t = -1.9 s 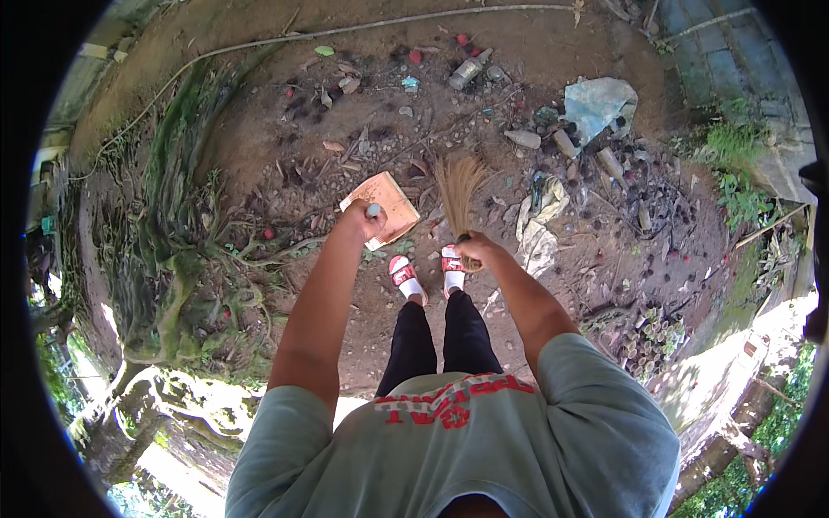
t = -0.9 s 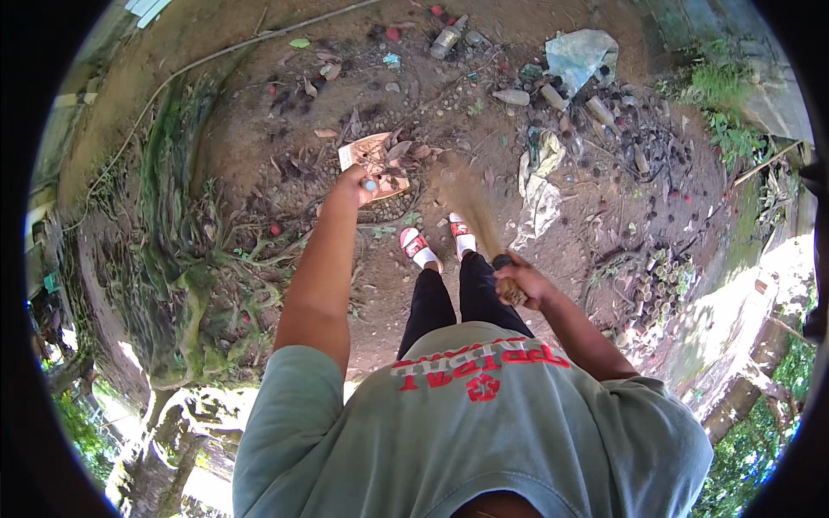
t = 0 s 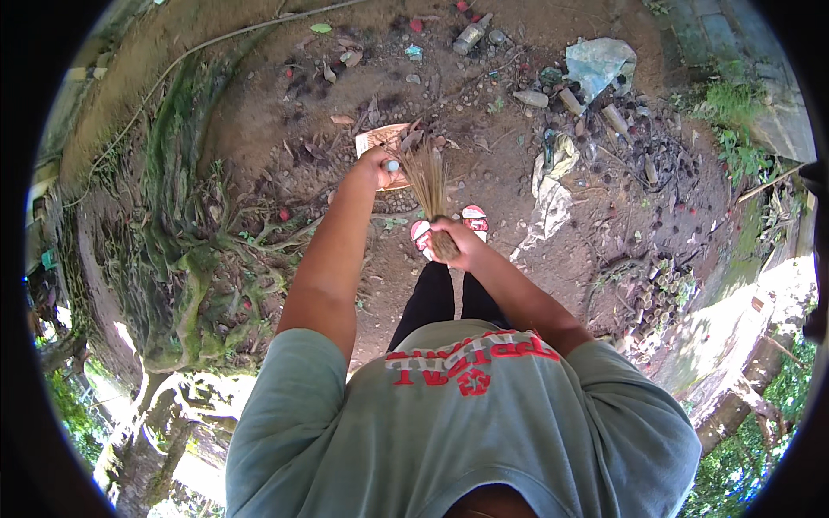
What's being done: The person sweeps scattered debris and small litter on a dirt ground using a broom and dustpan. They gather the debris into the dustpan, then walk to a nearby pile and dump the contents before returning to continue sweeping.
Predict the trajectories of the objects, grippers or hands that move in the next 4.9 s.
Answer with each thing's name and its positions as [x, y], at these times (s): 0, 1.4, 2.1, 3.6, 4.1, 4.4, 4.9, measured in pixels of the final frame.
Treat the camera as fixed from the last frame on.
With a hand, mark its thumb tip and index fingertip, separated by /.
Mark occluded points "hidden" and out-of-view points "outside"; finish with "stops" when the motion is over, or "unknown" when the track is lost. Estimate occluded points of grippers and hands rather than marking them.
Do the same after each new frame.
straw stick broom: [429, 188] [463, 170] [416, 185] [499, 114] [494, 60] [521, 54] [458, 106]
long-handled orange dustpan: [387, 155] [389, 153] [382, 161] [371, 182] [400, 114] [401, 114] [396, 122]
left hand: [387, 157]/[387, 159] [374, 160]/[371, 165] [366, 182]/[367, 182] [373, 221]/[370, 226] [409, 174]/[406, 180] [444, 158]/[442, 160] [425, 157]/[424, 161]
right hand: [433, 228]/[434, 230] [497, 222]/[491, 206] [449, 234]/[444, 220] [546, 163]/[542, 141] [526, 89]/[521, 82] [572, 92]/[563, 78] [543, 130]/[516, 111]

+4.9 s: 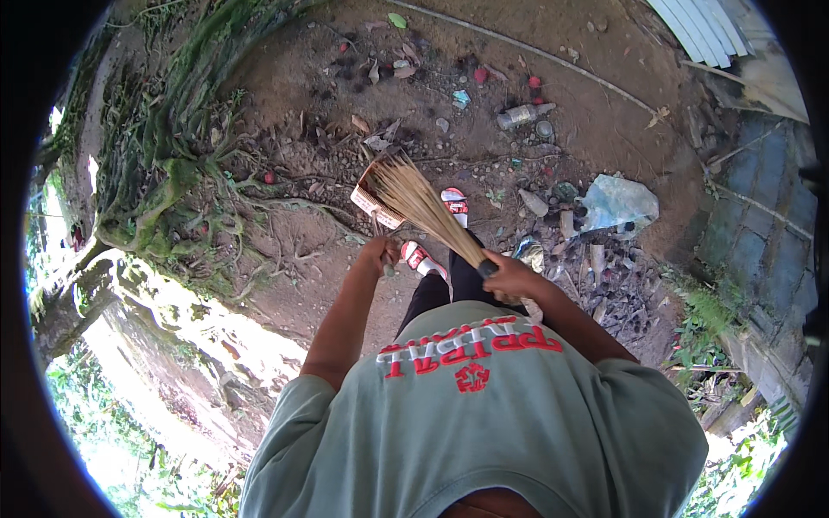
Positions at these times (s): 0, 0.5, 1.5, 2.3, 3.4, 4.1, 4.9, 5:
straw stick broom: [437, 220] [425, 228] [482, 171] [533, 107] [439, 86] [450, 64] [500, 86] [454, 110]
long-handled orange dustpan: [383, 192] [361, 221] [340, 210] [361, 121] [343, 103] [338, 103] [320, 123] [315, 132]
left hand: [390, 235]/[385, 242] [359, 252]/[358, 258] [316, 259]/[310, 267] [330, 151]/[327, 154] [302, 104]/[298, 105] [305, 104]/[302, 105] [253, 189]/[263, 194] [258, 191]/[263, 196]
right hand: [486, 288]/[483, 250] [426, 270]/[431, 253] [502, 229]/[511, 204] [553, 151]/[554, 146] [492, 140]/[492, 111] [467, 115]/[475, 89] [505, 130]/[513, 119] [452, 146]/[458, 138]

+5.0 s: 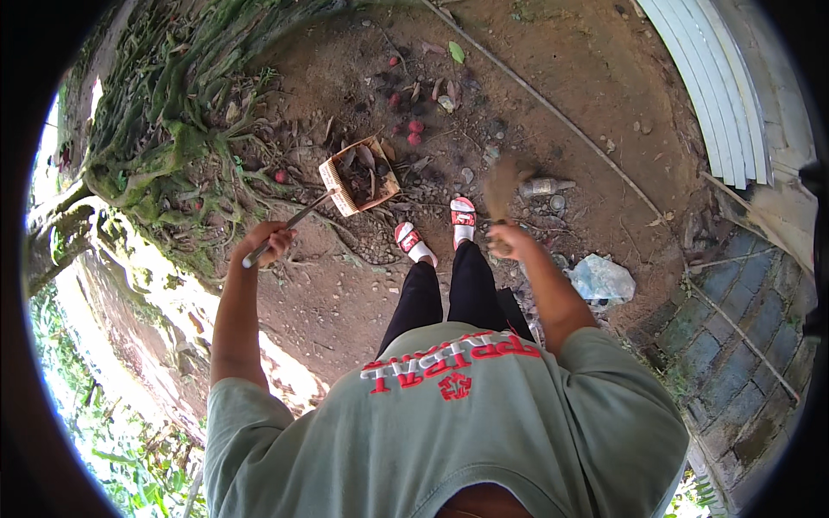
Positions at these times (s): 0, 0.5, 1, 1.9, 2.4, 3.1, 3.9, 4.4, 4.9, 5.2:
straw stick broom: [500, 197] [500, 179] [420, 182] [373, 238] [477, 83] [469, 100] [446, 43] [442, 13] [461, 88] [456, 124]
long-handled orange dustpan: [360, 176] [343, 190] [331, 193] [333, 213] [349, 161] [369, 131] [371, 129] [368, 129] [364, 142] [367, 151]
left hand: [286, 223]/[293, 231] [315, 211]/[314, 213] [304, 215]/[298, 221] [325, 278]/[320, 287] [342, 210]/[335, 219] [367, 160]/[366, 164] [369, 159]/[366, 161] [363, 159]/[360, 161] [363, 162]/[362, 163] [372, 168]/[371, 170]
right hand: [489, 233]/[494, 223] [498, 231]/[511, 209] [472, 253]/[476, 215] [442, 290]/[432, 243] [515, 138]/[513, 104] [515, 138]/[507, 118] [543, 47]/[512, 30] outside [557, 119]/[535, 88] [503, 167]/[489, 144]

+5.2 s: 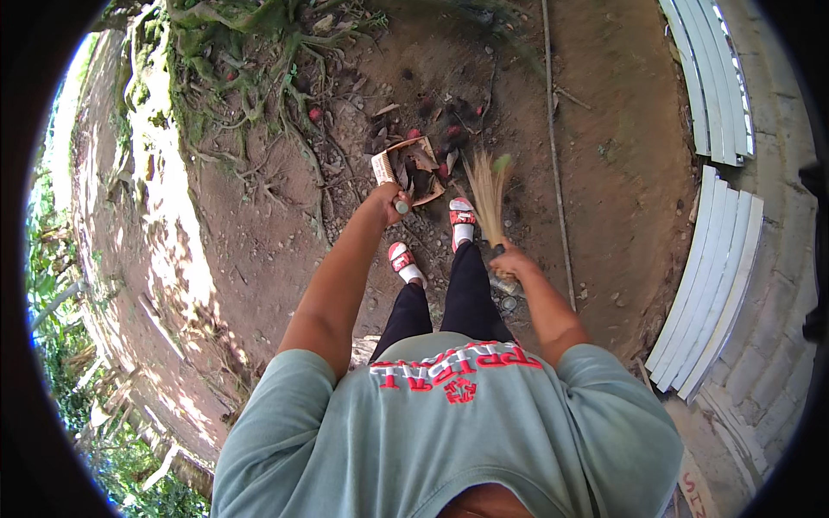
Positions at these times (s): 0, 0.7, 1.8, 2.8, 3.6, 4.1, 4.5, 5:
straw stick broom: [488, 202] [480, 164] [414, 217] [425, 187] [408, 104] [363, 78] [344, 64] [392, 65]
long-handled orange dustpan: [408, 172] [391, 191] [387, 187] [376, 198] [370, 197] [363, 199] [368, 204] [378, 211]
left hand: [400, 189]/[399, 190] [380, 215]/[378, 218] [387, 218]/[380, 225] [385, 232]/[381, 238] [383, 233]/[381, 240] [377, 230]/[375, 238] [380, 229]/[377, 238] [387, 232]/[388, 232]
right hand: [496, 263]/[499, 235] [539, 246]/[537, 200] [457, 281]/[452, 247] [483, 235]/[472, 206] [486, 69]/[451, 62] [413, 55]/[397, 56] [403, 53]/[383, 47] [477, 45]/[437, 33]

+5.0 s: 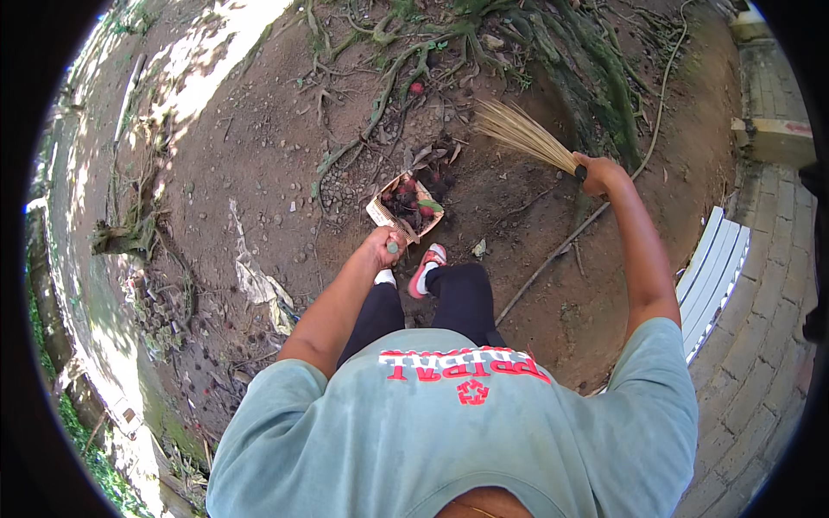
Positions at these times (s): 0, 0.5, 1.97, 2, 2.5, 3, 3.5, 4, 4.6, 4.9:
straw stick broom: [534, 140] [518, 57] [531, 103] [534, 98] [512, 150] [492, 72] [483, 57] [495, 93] [455, 101] [470, 130]
long-handled orange dustpan: [405, 207] [424, 190] [424, 191] [424, 192] [422, 187] [419, 187] [416, 187] [413, 190] [411, 209] [410, 218]
left hand: [395, 227]/[396, 228] [392, 224]/[394, 224] [390, 223]/[389, 225] [389, 222]/[389, 224] [389, 216]/[386, 217] [389, 216]/[388, 217] [389, 217]/[388, 220] [386, 211]/[385, 213] [412, 270]/[420, 268] [404, 265]/[405, 266]
right hand: [591, 189]/[577, 155] [571, 102]/[559, 83] [605, 125]/[583, 107] [609, 126]/[588, 106] [589, 186]/[571, 158] [565, 83]/[539, 71] [551, 75]/[527, 62] [535, 136]/[526, 114] [514, 140]/[496, 117] [554, 160]/[531, 133]

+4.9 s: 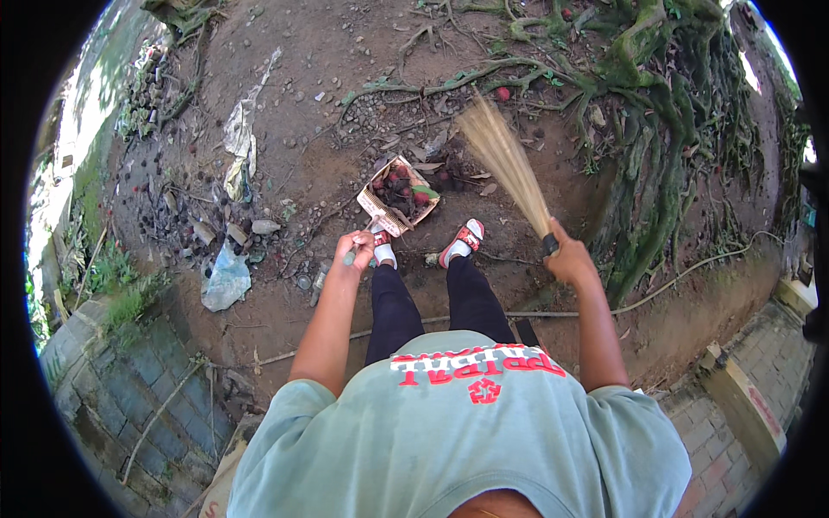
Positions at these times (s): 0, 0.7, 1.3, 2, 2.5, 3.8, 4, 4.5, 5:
straw stick broom: [512, 172] [511, 141] [438, 95] [460, 147] [495, 184] [433, 208] [423, 241] [462, 232] [393, 244]
long-handled orange dustpan: [398, 196] [390, 198] [387, 200] [387, 200] [390, 200] [379, 200] [376, 199] [390, 200] [369, 209]
left hand: [359, 229]/[360, 231] [370, 232]/[372, 227] [369, 234]/[369, 230] [366, 223]/[367, 232] [373, 226]/[373, 235] [371, 237]/[364, 241] [373, 235]/[368, 238] [376, 245]/[370, 249] [340, 268]/[327, 271]
right hand: [553, 260]/[557, 221] [532, 208]/[537, 180] [496, 160]/[488, 135] [492, 211]/[492, 180] [511, 255]/[520, 218] [423, 272]/[439, 250] [439, 323]/[452, 282] [433, 271]/[446, 260] [393, 323]/[408, 282]

